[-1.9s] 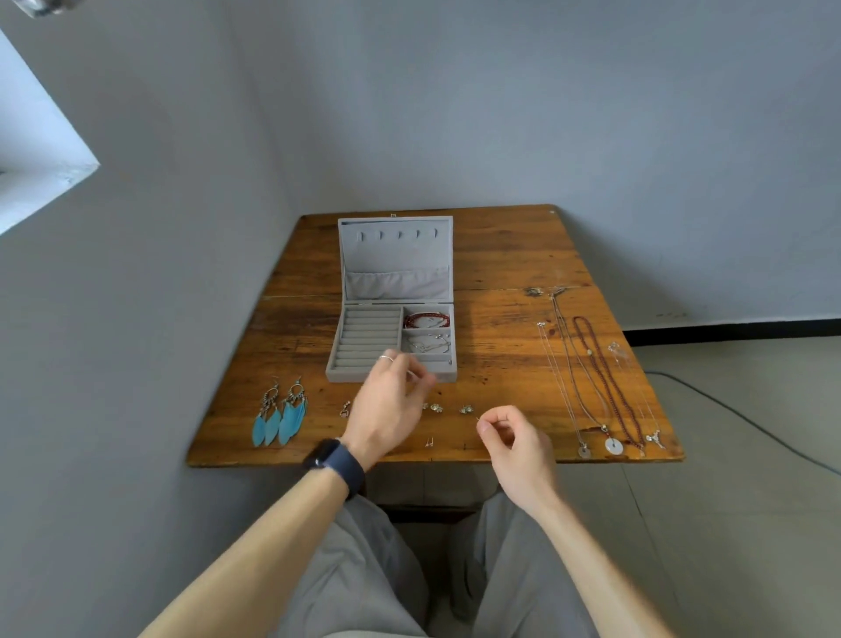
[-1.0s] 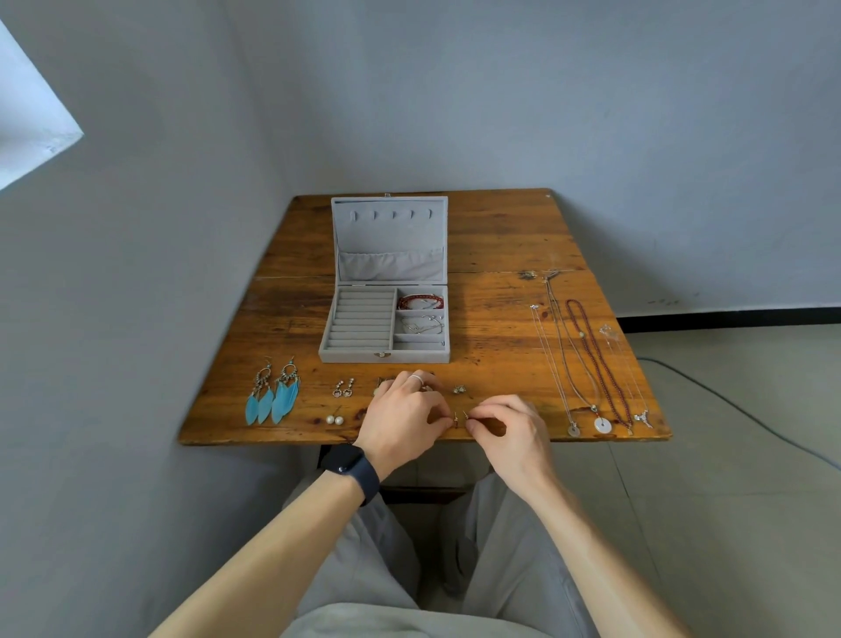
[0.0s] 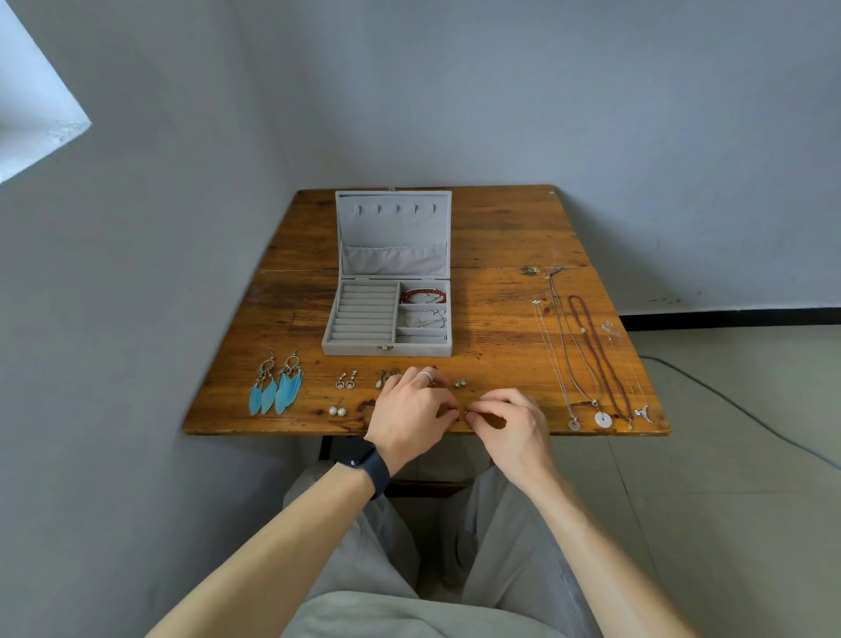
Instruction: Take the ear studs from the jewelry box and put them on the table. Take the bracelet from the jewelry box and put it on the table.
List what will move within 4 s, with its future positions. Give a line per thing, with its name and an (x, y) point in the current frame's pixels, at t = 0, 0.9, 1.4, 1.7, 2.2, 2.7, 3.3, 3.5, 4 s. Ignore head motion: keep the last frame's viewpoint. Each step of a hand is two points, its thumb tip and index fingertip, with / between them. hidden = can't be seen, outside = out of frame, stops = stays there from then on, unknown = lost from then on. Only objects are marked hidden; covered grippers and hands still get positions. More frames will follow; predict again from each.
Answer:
red beaded bracelet: (424, 296) (424, 296) (412, 291) (460, 292) (501, 353) (502, 346) (486, 296) (494, 293) (498, 293)
silver bracelet with red accent: (424, 299) (424, 299) (424, 299) (424, 299) (424, 299) (421, 293) (410, 299) (410, 297) (462, 285)
left hand: (457, 402)/(457, 398) (376, 317)/(373, 289) (374, 318)/(370, 290) (383, 289)/(386, 275) (399, 281)/(400, 279) (404, 285)/(402, 284) (394, 296)/(394, 289) (395, 294)/(393, 288) (464, 275)/(465, 274)
right hand: (470, 417)/(469, 408) (417, 289)/(417, 288) (410, 278)/(417, 291) (472, 282)/(467, 283) (511, 342)/(504, 348) (510, 334)/(507, 336) (496, 278)/(498, 282) (503, 277)/(513, 278) (610, 334)/(613, 326)

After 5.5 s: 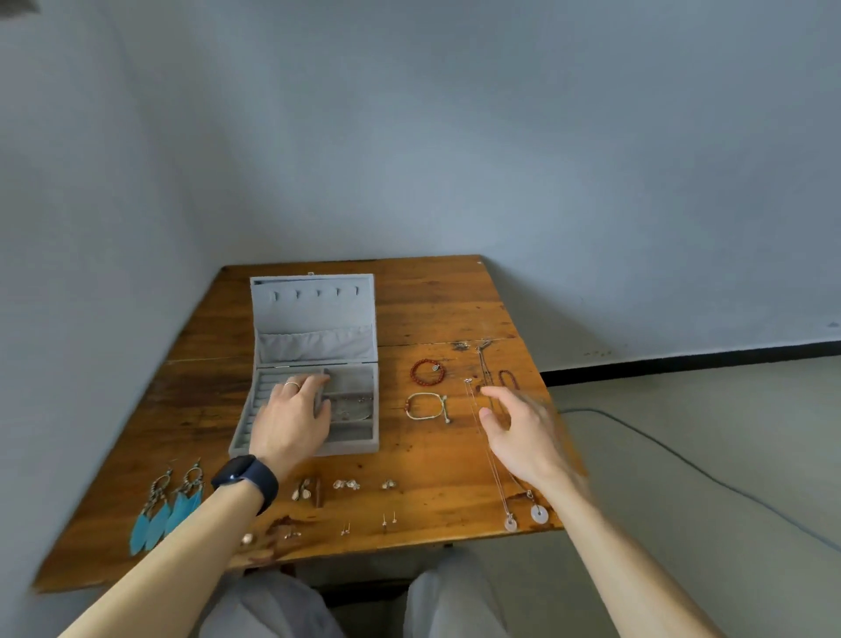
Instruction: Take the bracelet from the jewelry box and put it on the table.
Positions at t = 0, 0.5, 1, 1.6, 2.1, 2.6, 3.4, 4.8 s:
thin chain bracelet: (350, 410) (350, 410) (349, 411) (349, 411) (350, 405) (353, 384) (425, 472) (433, 435)
left hand: (326, 400)/(323, 373) (289, 413)/(289, 381) (285, 412)/(285, 381) (286, 415)/(285, 383) (286, 415)/(285, 384) (297, 411)/(292, 381) (408, 448)/(402, 451) (390, 409)/(387, 386)
right hand: (484, 408)/(482, 386) (351, 400)/(351, 393) (319, 392)/(322, 391) (341, 394)/(337, 399) (339, 394)/(337, 396) (336, 355)/(334, 364) (434, 480)/(424, 488) (454, 418)/(458, 408)

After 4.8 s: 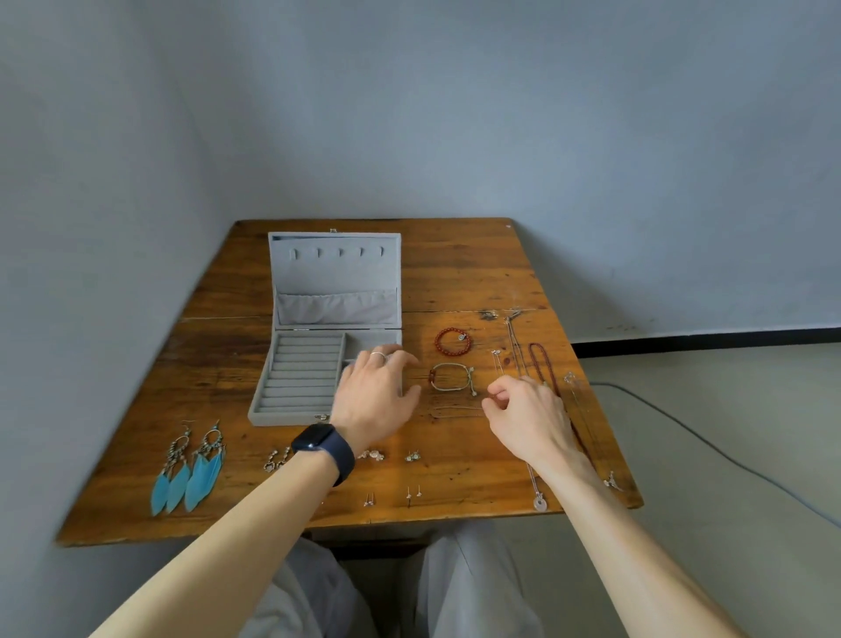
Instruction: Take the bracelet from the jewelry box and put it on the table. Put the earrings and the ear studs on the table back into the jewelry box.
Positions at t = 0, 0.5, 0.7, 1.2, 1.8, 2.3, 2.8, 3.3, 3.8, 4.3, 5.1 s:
thin silver bangle: (368, 376) (368, 376) (368, 376) (357, 378) (442, 410) (466, 458) (461, 465) stops
left hand: (419, 381)/(416, 356) (301, 380)/(295, 351) (299, 381)/(293, 350) (295, 380)/(291, 350) (300, 382)/(297, 355) (367, 397)/(363, 367) (370, 400)/(365, 370) (370, 399)/(365, 369) (371, 401)/(364, 371) (353, 422)/(352, 379) (160, 439)/(145, 418)
right hand: (486, 394)/(490, 383) (380, 381)/(381, 364) (358, 370)/(358, 361) (367, 376)/(367, 370) (448, 399)/(437, 389) (484, 444)/(478, 440) (468, 465)/(469, 440) (452, 490)/(451, 451) (455, 489)/(454, 456) (449, 490)/(448, 453) (211, 428)/(213, 400)

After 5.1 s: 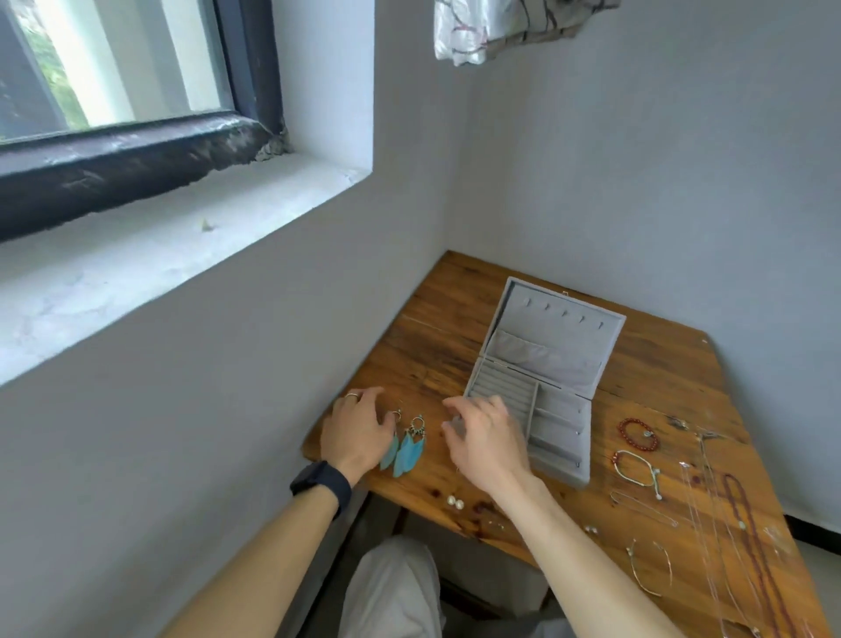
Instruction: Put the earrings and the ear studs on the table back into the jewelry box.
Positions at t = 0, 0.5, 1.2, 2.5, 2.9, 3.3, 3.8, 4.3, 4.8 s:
turquoise feather earring: (410, 449) (408, 448) (470, 405) (571, 464) (572, 472) (556, 461) (545, 408) (524, 334) (520, 331)
turquoise feather earring: (390, 449) (385, 445) (419, 404) (557, 454) (549, 461) (535, 452) (530, 399) (504, 347) (500, 347)
left hand: (392, 406)/(380, 384) (397, 395)/(393, 396) (427, 375)/(429, 375) (582, 395)/(577, 399) (563, 396)/(557, 402) (548, 395)/(551, 395) (525, 346)/(518, 324) (507, 315)/(489, 292) (500, 314)/(496, 302)
right hand: (444, 417)/(446, 394) (418, 399)/(427, 403) (469, 369)/(464, 373) (604, 409)/(594, 395) (574, 405)/(566, 403) (557, 403)/(547, 410) (545, 362)/(537, 365) (526, 302)/(520, 306) (525, 295)/(521, 307)

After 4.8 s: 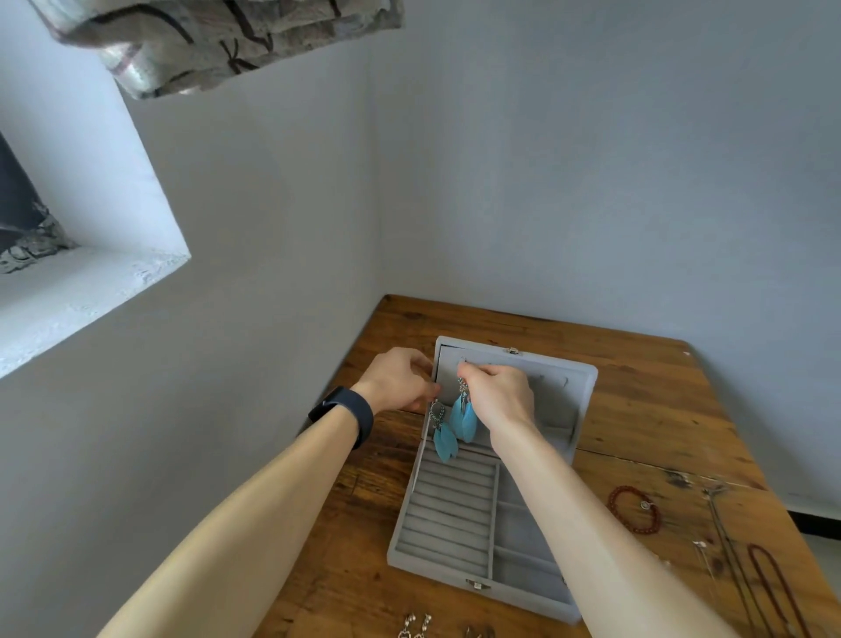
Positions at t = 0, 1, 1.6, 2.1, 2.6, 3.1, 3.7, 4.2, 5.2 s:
turquoise feather earring: (464, 413) (485, 414) (468, 415) (474, 411) (470, 404) (461, 393) stops
turquoise feather earring: (444, 435) (455, 451) (448, 450) (449, 449) (448, 450) (444, 456) (444, 501) (501, 609) (522, 546)
left hand: (439, 388)/(434, 370) (449, 419)/(459, 393) (450, 410)/(459, 408) (449, 411)/(459, 407) (448, 411)/(459, 406) (445, 409)/(448, 401) (425, 415)/(414, 416) (459, 500)/(468, 484) (474, 435)/(461, 391)
right hand: (465, 361)/(463, 377) (489, 399)/(492, 392) (479, 409)/(469, 408) (484, 404)/(479, 395) (484, 408)/(476, 400) (469, 416)/(459, 404) (422, 428)/(408, 428) (505, 510)/(475, 504) (513, 470)/(505, 468)

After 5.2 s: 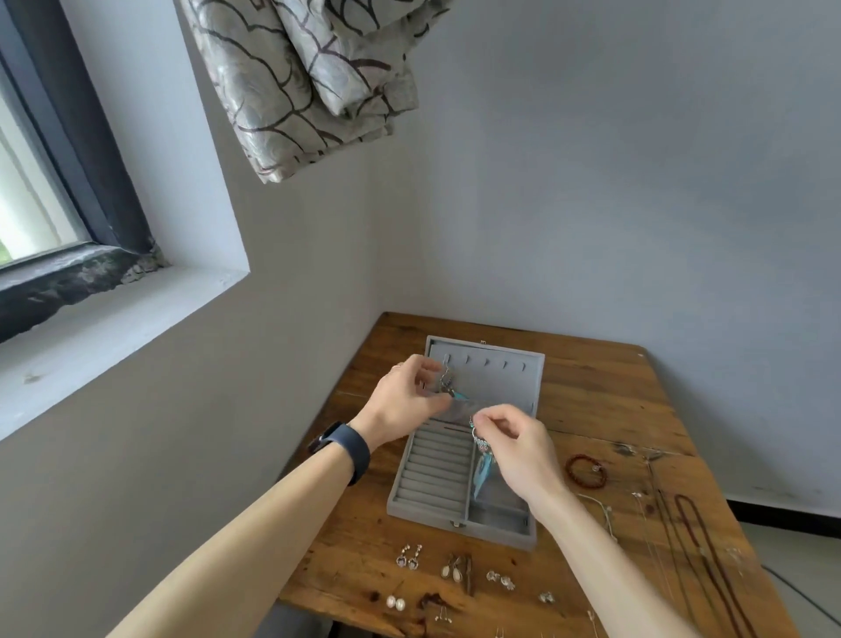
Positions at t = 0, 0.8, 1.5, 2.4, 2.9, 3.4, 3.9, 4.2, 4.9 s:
turquoise feather earring: (482, 463) (442, 388) (460, 397) (447, 387) stops
left hand: (450, 394)/(441, 366) (437, 364)/(427, 336) (435, 372)/(423, 342) (415, 403)/(425, 394) (423, 394)/(427, 389) (417, 417)/(421, 398) (427, 525)/(433, 493) (405, 546)/(402, 520) (354, 531)/(361, 534)
right hand: (477, 416)/(472, 416) (453, 352)/(453, 354) (458, 391)/(460, 385) (460, 392)/(453, 387) (457, 414)/(450, 393) (479, 433)/(471, 418) (523, 592)/(513, 567) (511, 628)/(503, 599) (422, 547)/(414, 523)

